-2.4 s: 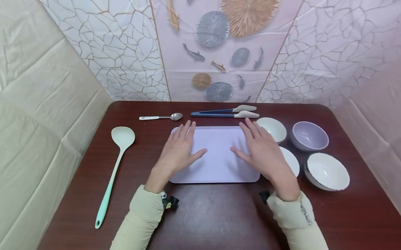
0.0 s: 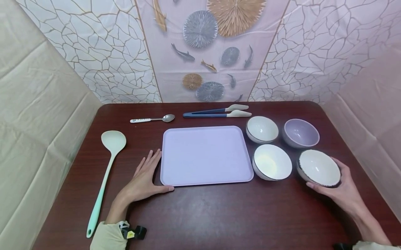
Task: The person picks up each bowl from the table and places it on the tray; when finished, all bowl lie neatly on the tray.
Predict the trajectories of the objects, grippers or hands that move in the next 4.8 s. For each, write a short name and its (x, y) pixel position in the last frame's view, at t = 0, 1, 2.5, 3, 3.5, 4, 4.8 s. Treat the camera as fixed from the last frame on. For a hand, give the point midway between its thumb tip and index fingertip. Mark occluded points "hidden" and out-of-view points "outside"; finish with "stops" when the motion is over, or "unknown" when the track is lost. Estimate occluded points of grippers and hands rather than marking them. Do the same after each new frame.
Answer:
white bowl with scalloped dark-flecked rim: (319, 169) (321, 166) (182, 137) (180, 136) (180, 136) stops
right hand: (323, 169) (326, 167) (190, 137) (187, 136) (187, 137) (188, 138) (225, 138)

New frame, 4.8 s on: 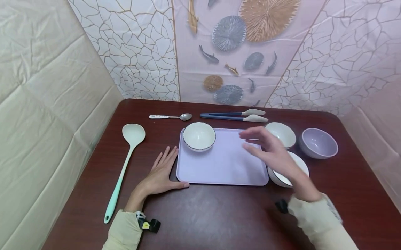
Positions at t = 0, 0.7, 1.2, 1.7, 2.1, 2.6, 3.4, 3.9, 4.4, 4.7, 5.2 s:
purple bowl: (318, 143) (318, 143) (318, 143) (318, 143) (320, 144) (319, 143) (319, 143) (321, 142) (325, 139) (318, 142) (260, 153)
right hand: (247, 140) (324, 151) (339, 151) (331, 149) (327, 147) (324, 147) (323, 146) (324, 144) (329, 142) (322, 145) (267, 154)

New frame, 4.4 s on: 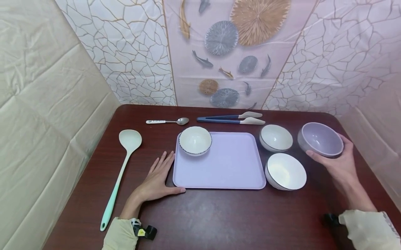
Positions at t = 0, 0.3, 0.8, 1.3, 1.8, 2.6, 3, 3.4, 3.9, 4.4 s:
purple bowl: (321, 140) (313, 144) (254, 156) (232, 147) (231, 141) stops
right hand: (325, 143) (317, 147) (261, 157) (240, 148) (237, 142) (238, 142) (237, 141) (241, 137) (260, 158) (305, 169)

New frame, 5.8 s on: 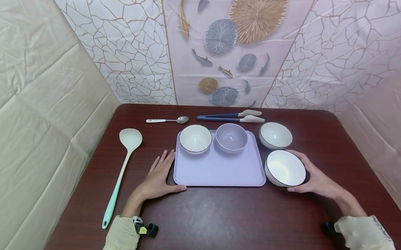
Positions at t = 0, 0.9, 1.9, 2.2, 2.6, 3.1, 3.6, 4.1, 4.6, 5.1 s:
bright white bowl with black rim: (285, 169) (313, 153) (256, 170) (232, 170) (211, 168) (200, 169) (197, 167) stops
right hand: (292, 169) (319, 154) (263, 170) (240, 170) (219, 168) (209, 168) (206, 166) (203, 164) (203, 165) (214, 166)

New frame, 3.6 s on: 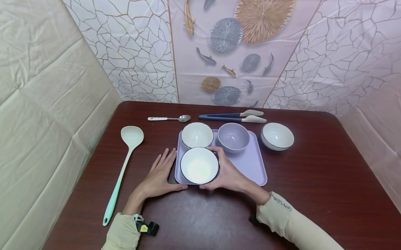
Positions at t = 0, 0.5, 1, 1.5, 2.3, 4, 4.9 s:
right hand: (209, 165) (206, 163) (205, 165) (217, 165) (295, 160) (283, 138) (288, 138)

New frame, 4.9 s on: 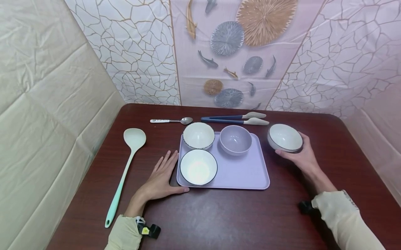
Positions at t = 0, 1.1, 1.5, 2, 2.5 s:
off-white bowl with thin brown rim: (285, 139) (274, 156) (253, 168) (243, 172) (239, 171)
right hand: (290, 140) (280, 158) (261, 170) (251, 173) (248, 173)

